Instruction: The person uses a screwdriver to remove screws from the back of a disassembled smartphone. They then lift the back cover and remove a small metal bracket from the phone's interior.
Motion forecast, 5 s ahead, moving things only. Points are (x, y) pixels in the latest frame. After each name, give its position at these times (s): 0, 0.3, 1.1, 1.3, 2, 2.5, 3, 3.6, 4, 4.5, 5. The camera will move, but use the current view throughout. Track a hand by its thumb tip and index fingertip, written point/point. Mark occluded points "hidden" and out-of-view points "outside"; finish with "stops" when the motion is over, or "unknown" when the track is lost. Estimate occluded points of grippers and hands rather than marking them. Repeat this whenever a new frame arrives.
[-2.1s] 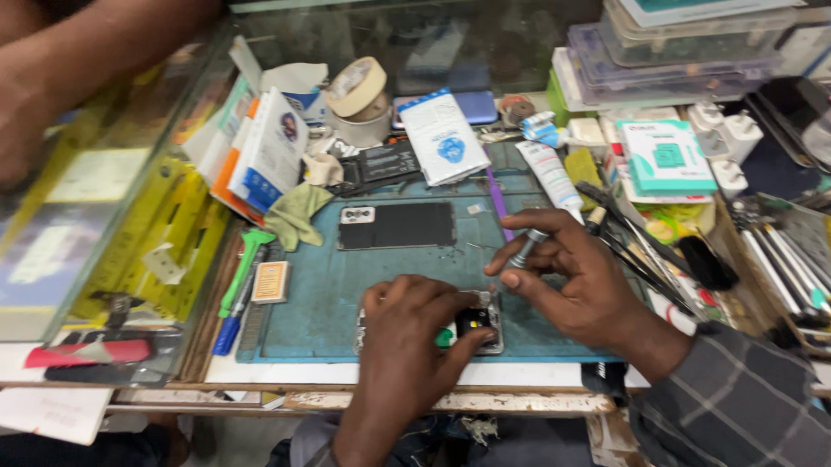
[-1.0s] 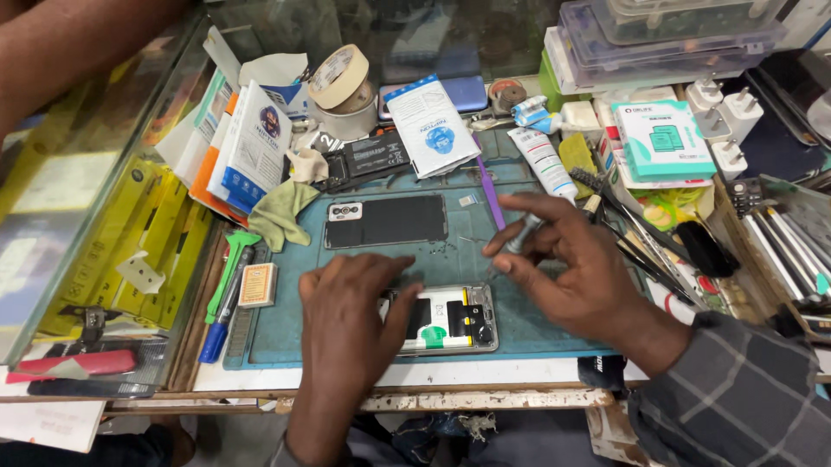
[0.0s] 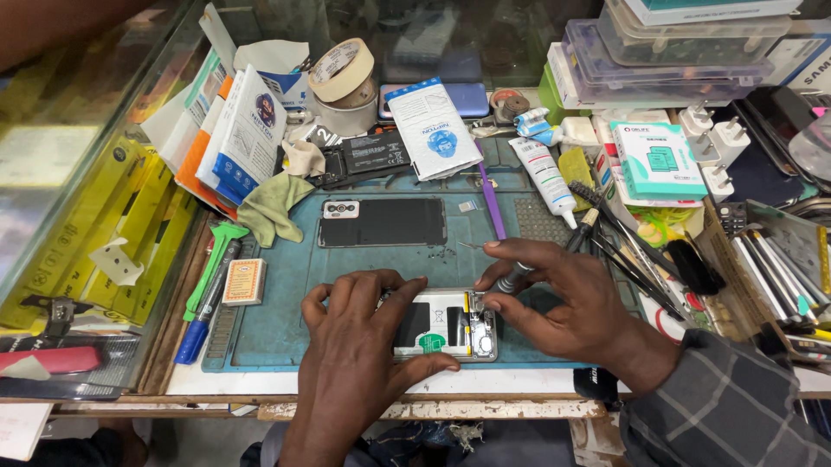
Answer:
grey precision screwdriver: (510, 282) (494, 297) (493, 287) (493, 286) (497, 281) (499, 282) (499, 278) (498, 276) (506, 260) (516, 241) (508, 263)
left hand: (458, 373)/(418, 285) (456, 370)/(415, 287) (458, 365)/(414, 288) (459, 366)/(415, 288) (459, 363)/(415, 288) (459, 362)/(415, 286) (456, 359)/(413, 290) (454, 357)/(414, 288) (464, 327)/(451, 294) (429, 269)/(430, 261) (421, 311)/(399, 276)
right hand: (492, 304)/(489, 244) (483, 327)/(480, 270) (485, 311)/(466, 261) (480, 327)/(468, 257) (521, 281)/(476, 240) (523, 276)/(474, 239) (520, 282)/(476, 237) (500, 301)/(474, 228) (503, 284)/(498, 203) (507, 262)/(512, 187) (493, 290)/(490, 216)

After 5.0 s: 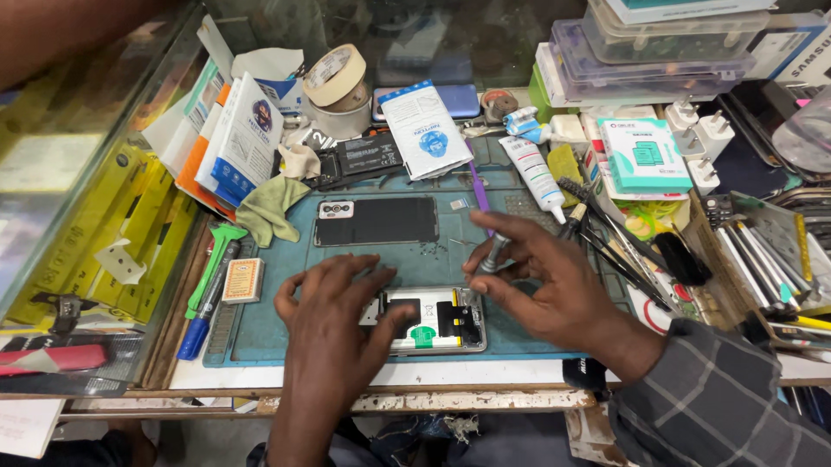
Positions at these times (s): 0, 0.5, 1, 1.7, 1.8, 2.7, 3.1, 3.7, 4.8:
grey precision screwdriver: (492, 259) (478, 277) (474, 284) (472, 280) (470, 282) (471, 274) (469, 275) (472, 281) (488, 256)
left hand: (411, 309)/(389, 275) (423, 341)/(392, 285) (424, 340)/(391, 286) (335, 286)/(345, 256) (332, 285)/(346, 255) (342, 286)/(353, 263) (360, 292)/(364, 272) (382, 305)/(377, 279) (445, 330)/(431, 300)
right hand: (479, 287)/(474, 215) (472, 305)/(456, 243) (466, 315)/(455, 256) (466, 301)/(454, 262) (491, 283)/(452, 262) (475, 295)/(453, 251) (484, 293)/(452, 248) (506, 288)/(451, 256) (481, 283)/(479, 208)

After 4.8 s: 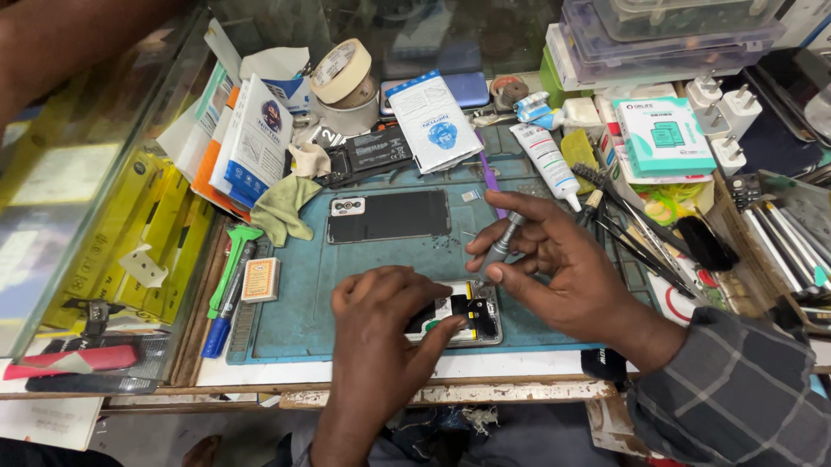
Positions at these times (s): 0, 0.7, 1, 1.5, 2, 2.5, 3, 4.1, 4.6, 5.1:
grey precision screwdriver: (499, 248) (565, 193) (559, 215) (554, 225) (534, 229) (534, 229) hidden hidden hidden hidden
opened smartphone with exposed battery: (431, 314) (435, 308) (435, 308) (430, 306) (422, 311) (423, 312) (434, 287) stops
left hand: (458, 323)/(443, 294) (427, 267)/(422, 264) (429, 244)/(427, 243) (410, 283)/(395, 254) (386, 344)/(368, 269) (398, 346)/(373, 242) (408, 319)/(364, 213) (349, 307)/(327, 234) (352, 306)/(330, 233) (354, 306)/(337, 234)
right hand: (493, 275)/(489, 198) (538, 202)/(537, 153) (540, 223)/(535, 191) (539, 234)/(531, 209) (484, 337)/(473, 262) (480, 295)/(465, 281) (508, 253)/(484, 246) (504, 256)/(490, 246) stops

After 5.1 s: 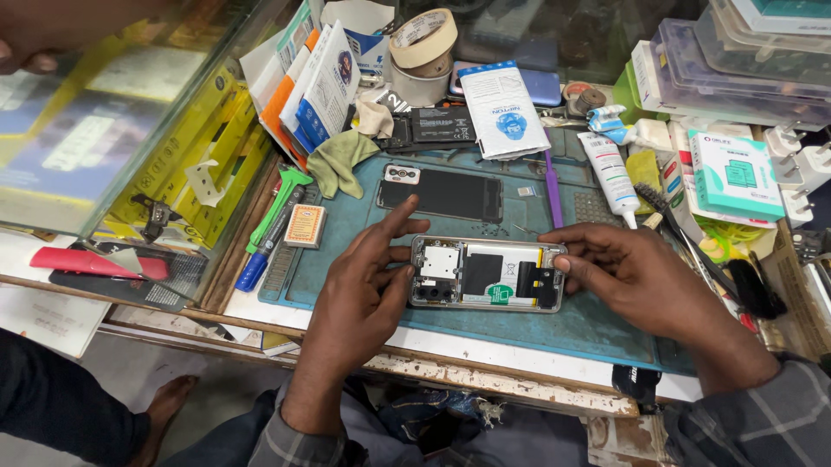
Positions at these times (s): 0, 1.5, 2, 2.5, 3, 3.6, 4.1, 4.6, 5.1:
grey precision screwdriver: hidden (591, 223) (457, 249) (454, 250) (454, 254) (451, 262) (463, 260) (454, 256) (464, 251)
opened smartphone with exposed battery: (487, 274) (493, 299) stops
left hand: (408, 274)/(412, 198) (417, 283)/(444, 227) (377, 250)/(399, 228) (380, 254)/(402, 237) (379, 258)/(398, 241) (379, 258)/(398, 241) (375, 248)/(382, 216) (381, 249)/(374, 200) (386, 249)/(381, 204)
right hand: (556, 264)/(543, 246) (580, 236)/(582, 220) (458, 270)/(443, 213) (452, 275)/(443, 221) (449, 278)/(443, 222) (436, 296)/(431, 236) (439, 287)/(439, 245) (450, 282)/(424, 219) (452, 276)/(437, 216)

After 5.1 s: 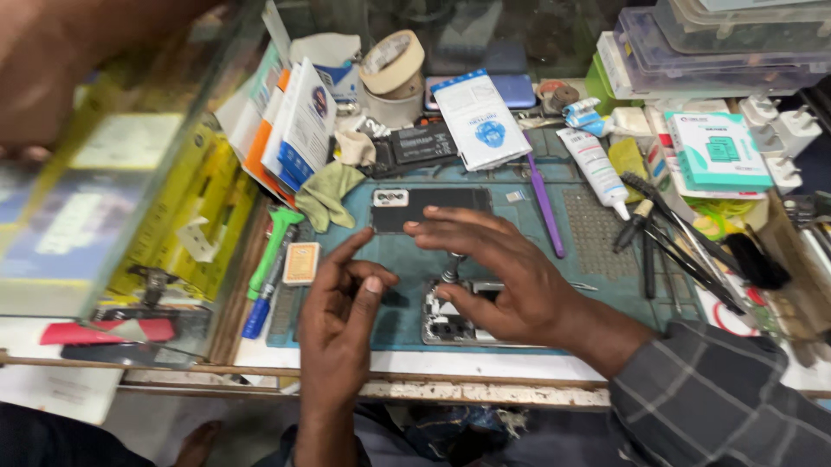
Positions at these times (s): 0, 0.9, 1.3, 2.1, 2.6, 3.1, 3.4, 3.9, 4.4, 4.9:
grey precision screwdriver: (449, 274) (448, 269) (444, 274) (446, 277) (448, 277) (447, 281) (446, 280) (465, 246) (526, 183) (525, 183)
left hand: (378, 279)/(367, 236) (378, 279)/(381, 245) (382, 279)/(392, 252) (403, 289)/(412, 266) (396, 284)/(408, 263) (394, 283)/(409, 263) (393, 284)/(408, 265) (389, 285)/(396, 258) (396, 287)/(405, 262) (401, 288)/(403, 263)
right hand: (445, 296)/(419, 243) (472, 285)/(414, 242) (454, 293)/(421, 237) (479, 294)/(413, 245) (477, 293)/(412, 247) (466, 288)/(419, 239) (440, 307)/(419, 241) (463, 264)/(457, 183) (528, 176)/(521, 168) (519, 185)/(517, 181)

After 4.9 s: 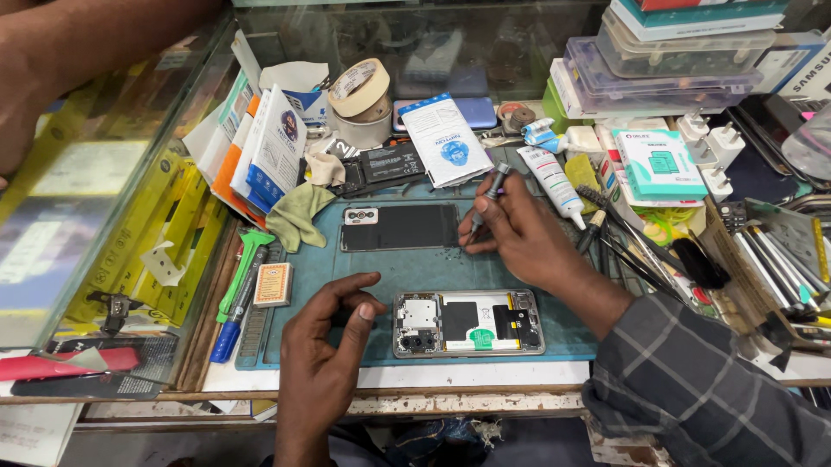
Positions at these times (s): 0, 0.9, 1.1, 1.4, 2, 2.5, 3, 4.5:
grey precision screwdriver: (487, 200) (556, 250) (562, 255) (555, 256) (541, 256) (529, 256) stops
opened smartphone with exposed battery: (467, 323) (467, 323) (469, 321) (467, 320) (464, 311) outside outside outside
left hand: (370, 304)/(372, 280) (393, 310)/(383, 274) (434, 349)/(410, 276) (440, 354)/(417, 280) (433, 341)/(404, 252) (417, 424)/(416, 397) (412, 457)/(410, 438) outside
right hand: (481, 201)/(480, 198) (546, 268)/(566, 238) (553, 265)/(572, 244) (542, 289)/(549, 261) (506, 308)/(509, 287) outside outside (724, 394)/(745, 370)

